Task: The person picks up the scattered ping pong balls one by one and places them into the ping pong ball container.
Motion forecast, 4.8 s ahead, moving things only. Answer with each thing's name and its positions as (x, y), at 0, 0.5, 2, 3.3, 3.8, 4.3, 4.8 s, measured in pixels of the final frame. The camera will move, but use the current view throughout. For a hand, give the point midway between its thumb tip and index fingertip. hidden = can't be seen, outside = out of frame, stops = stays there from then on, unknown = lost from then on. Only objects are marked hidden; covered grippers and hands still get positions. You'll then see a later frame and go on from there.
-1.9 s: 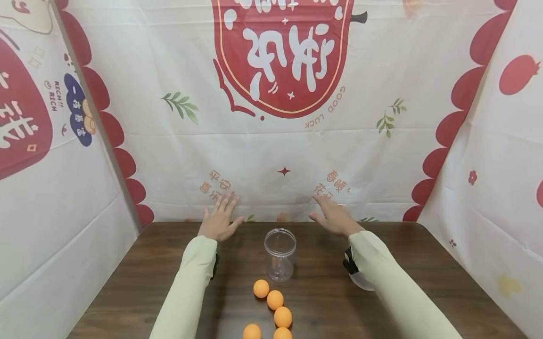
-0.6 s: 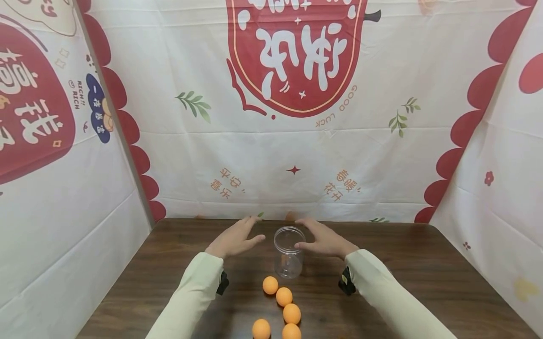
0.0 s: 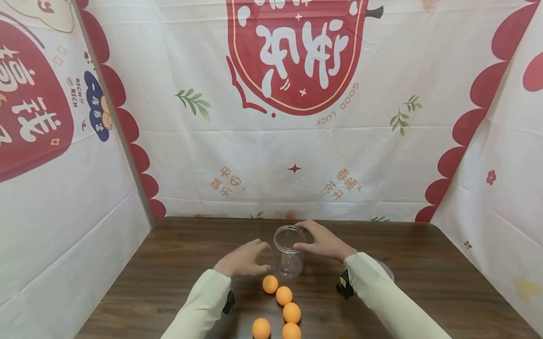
orange ping pong ball: (270, 284) (270, 284) (262, 255) (284, 231) (284, 234) stops
left hand: (279, 260) (283, 281) (274, 257) (297, 232) (296, 236) stops

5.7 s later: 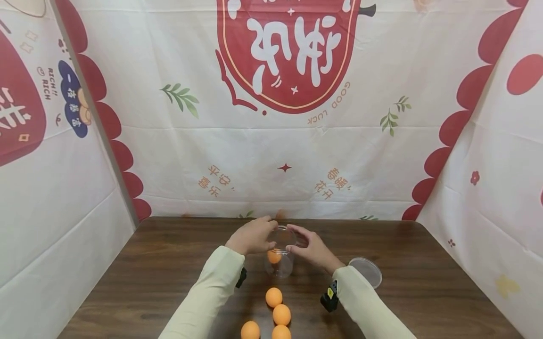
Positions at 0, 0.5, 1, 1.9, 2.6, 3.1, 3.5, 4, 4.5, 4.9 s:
orange ping pong ball: (273, 297) (273, 297) (273, 297) (276, 297) (271, 272) (272, 265) (272, 247) (274, 235) stops
left hand: (285, 239) (275, 245) (281, 274) (286, 300) (283, 272) (283, 265) (285, 248) (285, 236) stops

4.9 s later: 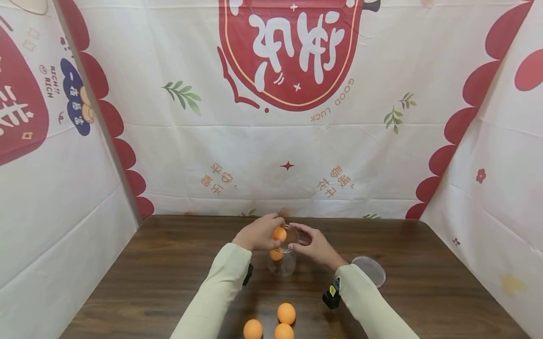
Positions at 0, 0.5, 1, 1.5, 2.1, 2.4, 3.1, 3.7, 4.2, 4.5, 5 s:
orange ping pong ball: (279, 234) (279, 236) (279, 236) (279, 238) (284, 265) stops
left hand: (291, 236) (291, 237) (291, 237) (291, 237) (291, 237) (291, 237) (284, 240) (271, 265) (270, 305) (275, 325) (284, 335)

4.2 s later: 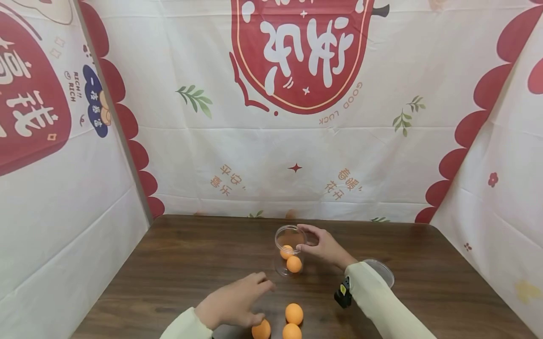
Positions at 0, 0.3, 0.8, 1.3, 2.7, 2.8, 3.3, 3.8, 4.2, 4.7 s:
orange ping pong ball: (261, 330) (261, 330) (264, 332) (266, 334) (277, 293) (278, 288) (273, 256) (281, 240) (287, 237) (287, 239)
left hand: (278, 304) (283, 324) (292, 335) outside (290, 297) (290, 290) (286, 258) (294, 243) (299, 240) (300, 242)

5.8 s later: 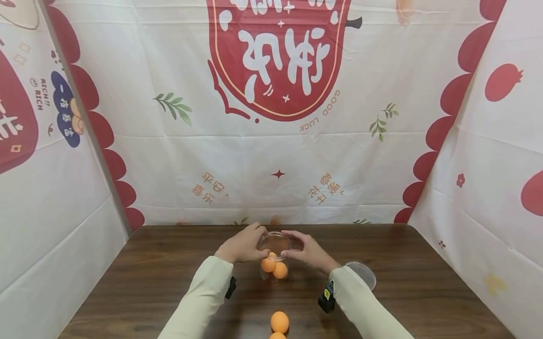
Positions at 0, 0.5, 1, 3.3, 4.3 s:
orange ping pong ball: hidden hidden hidden (321, 336) (299, 241)
right hand: (290, 242) (290, 242) (294, 247) outside (304, 244)

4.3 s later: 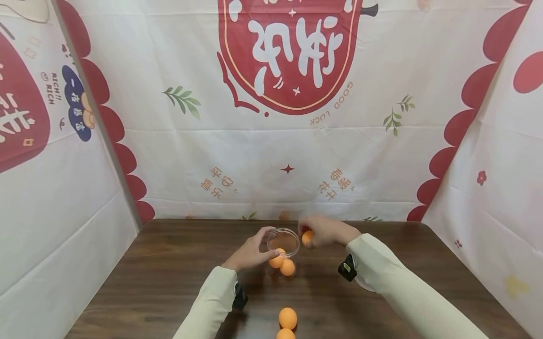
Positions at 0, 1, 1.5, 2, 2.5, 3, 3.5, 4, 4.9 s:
orange ping pong ball: (308, 238) (288, 236) (288, 238) (289, 240) (289, 240) (289, 251) stops
right hand: (314, 242) (291, 240) (290, 240) (291, 242) (291, 243) (292, 243) (306, 240) (318, 243) (317, 276)

